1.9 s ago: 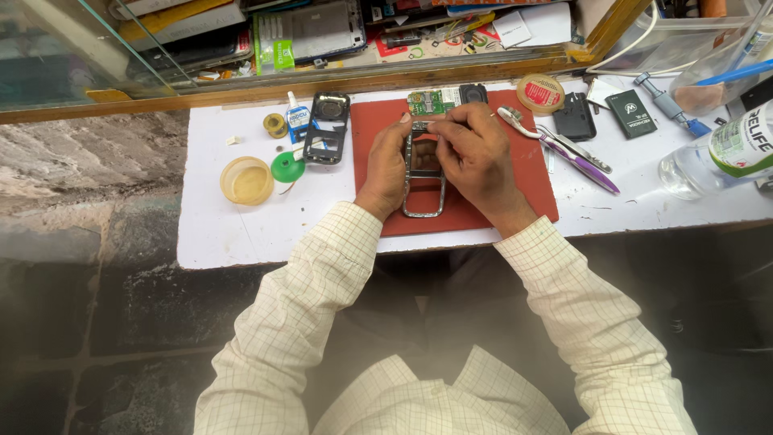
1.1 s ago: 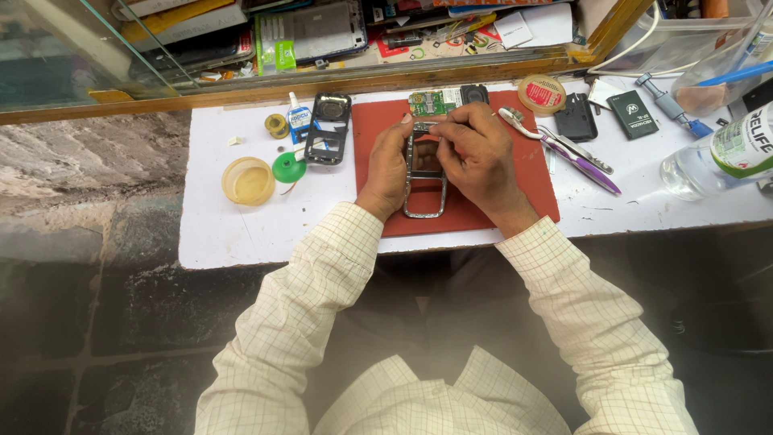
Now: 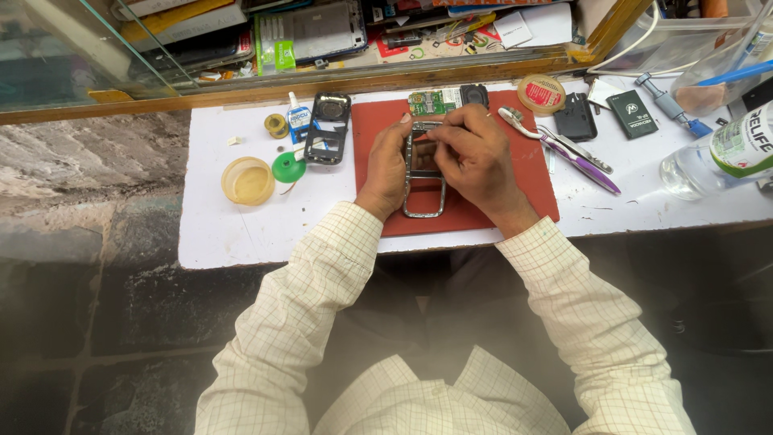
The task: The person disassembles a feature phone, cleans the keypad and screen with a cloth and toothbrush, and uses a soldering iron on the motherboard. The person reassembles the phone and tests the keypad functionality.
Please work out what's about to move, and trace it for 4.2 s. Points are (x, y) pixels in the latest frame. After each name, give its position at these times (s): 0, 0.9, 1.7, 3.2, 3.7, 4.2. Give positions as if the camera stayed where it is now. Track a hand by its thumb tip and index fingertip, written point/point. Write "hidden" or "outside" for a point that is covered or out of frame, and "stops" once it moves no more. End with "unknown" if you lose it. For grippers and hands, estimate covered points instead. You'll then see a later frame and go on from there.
silver phone front housing: (424, 169) (419, 158) (415, 156) (442, 131) stops
red and black phone keypad: hidden (492, 150) (483, 147) (446, 164) stops
left hand: (404, 115)/(434, 120) (388, 111)/(429, 104) (382, 109)/(421, 101) (446, 145)/(445, 119) (448, 151)/(444, 119) (448, 155)/(447, 124)
right hand: (442, 140)/(433, 134) (566, 165)/(573, 160) (502, 149)/(502, 128) (450, 166)/(453, 149) (457, 164)/(458, 153) (460, 163)/(458, 155)

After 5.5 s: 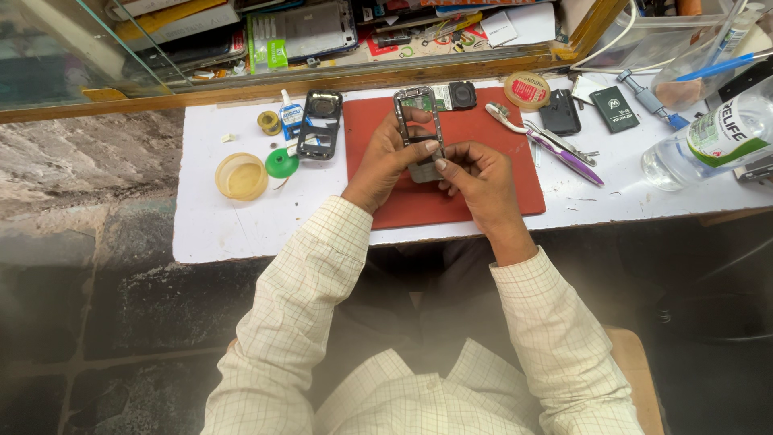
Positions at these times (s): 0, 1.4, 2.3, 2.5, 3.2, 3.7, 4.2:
silver phone front housing: (420, 134) (435, 130) (439, 133) (440, 133) (439, 138) stops
red and black phone keypad: (426, 164) (436, 160) (438, 163) (440, 163) (438, 169) (438, 170) (445, 168)
left hand: (432, 146)/(424, 119) (428, 150)/(430, 117) (425, 144)/(425, 120) (415, 131)/(423, 122) stops
right hand: (439, 162)/(439, 158) (444, 158)/(446, 153) (446, 159)/(446, 157) (450, 157)/(446, 155) (447, 163)/(440, 162) (444, 161)/(441, 166) (454, 160)/(457, 141)

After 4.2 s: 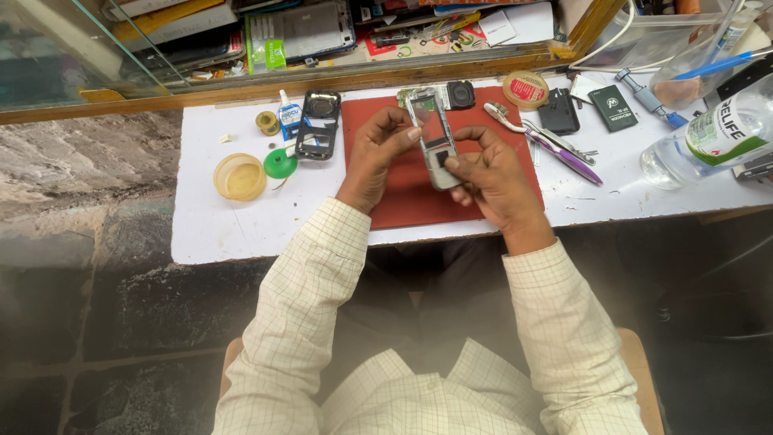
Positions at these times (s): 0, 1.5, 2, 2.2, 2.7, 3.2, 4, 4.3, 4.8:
red and black phone keypad: (444, 168) (455, 149) stops
left hand: (415, 134)/(415, 119) (406, 118)/(395, 120) (408, 118)/(397, 120) (409, 118)/(396, 121) (419, 129)/(401, 117) stops

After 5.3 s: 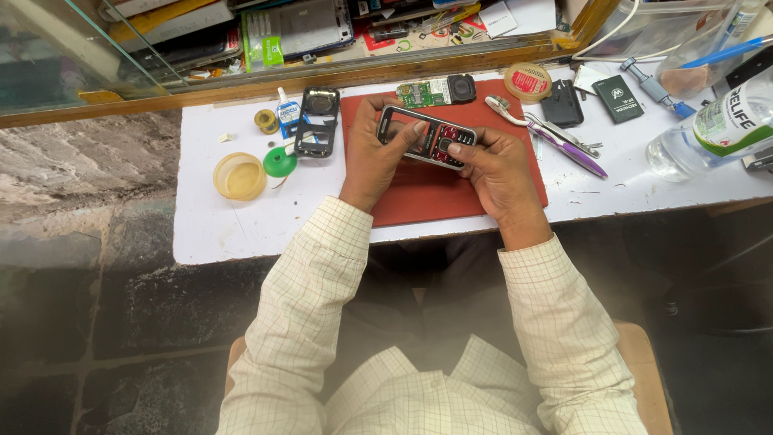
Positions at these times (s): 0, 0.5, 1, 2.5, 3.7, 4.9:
red and black phone keypad: (453, 146) (452, 146) (449, 144) (468, 95) (441, 111) (441, 116)
left hand: (419, 123)/(400, 107) (422, 124)/(401, 107) (413, 117)/(396, 103) (428, 131)/(440, 122) (425, 126)/(433, 128) (423, 125)/(431, 131)
right hand: (456, 146)/(458, 138) (456, 146)/(456, 140) (467, 131)/(457, 127) (478, 102)/(480, 72) (449, 108)/(458, 95) (459, 108)/(466, 107)

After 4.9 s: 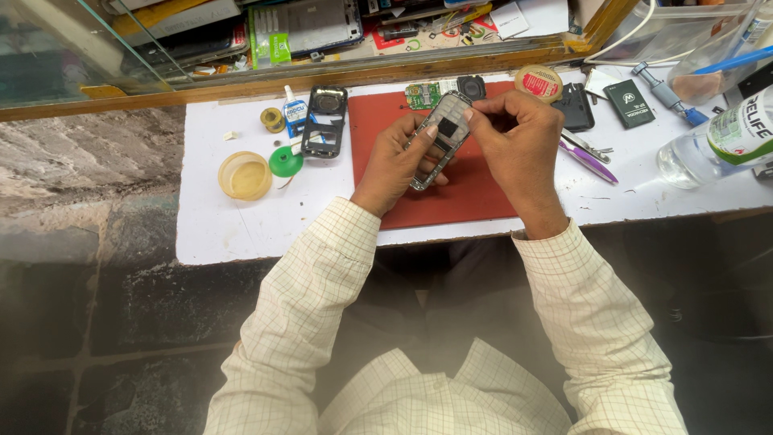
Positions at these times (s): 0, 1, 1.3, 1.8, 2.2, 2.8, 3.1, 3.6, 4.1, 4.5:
silver phone front housing: (437, 141) (441, 147) (445, 145) (446, 145) (446, 147) (451, 147) (467, 122) (429, 125) (422, 135) (417, 138)
red and black phone keypad: (451, 118) (456, 126) (459, 122) (461, 125) (463, 128) (469, 129) (483, 122) (445, 150) (429, 166) (425, 168)
left hand: (433, 127)/(439, 133) (429, 124)/(441, 141) (431, 126)/(444, 139) (436, 129)/(442, 137) (439, 134)/(446, 136) (437, 135)/(445, 132) (416, 118)/(415, 103) (433, 142)/(427, 118) (375, 90)/(432, 83) (367, 93)/(431, 83)
right hand: (470, 110)/(477, 110) (470, 114)/(488, 111) (469, 117)/(474, 104) (463, 129)/(463, 113) (460, 130)/(462, 121) (459, 135)/(458, 128) (462, 134)/(468, 119) (456, 169)/(467, 128) (428, 161)/(432, 156) (428, 156)/(419, 155)

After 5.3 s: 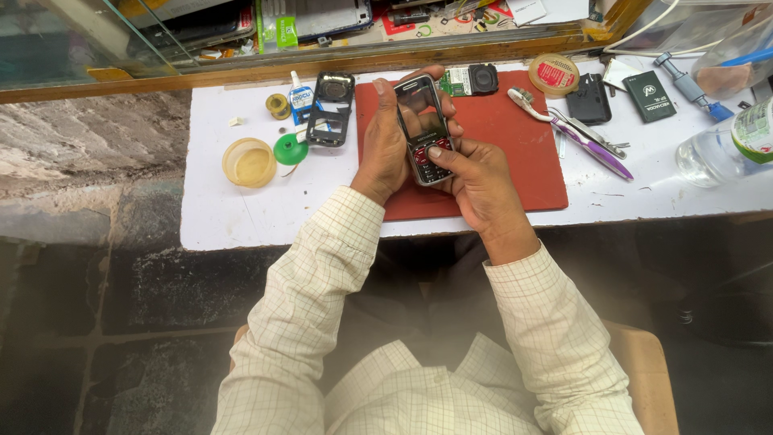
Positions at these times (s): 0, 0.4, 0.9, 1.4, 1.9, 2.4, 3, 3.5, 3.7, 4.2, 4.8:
right hand: (438, 149)/(431, 146) (435, 150)/(431, 148) (432, 154)/(428, 150) (434, 153)/(430, 151) (435, 153)/(431, 152) (434, 151)/(432, 149) (431, 149)/(429, 147) (430, 149)/(426, 143) (429, 148)/(427, 142) (460, 142)/(443, 133) (459, 144)/(444, 137)

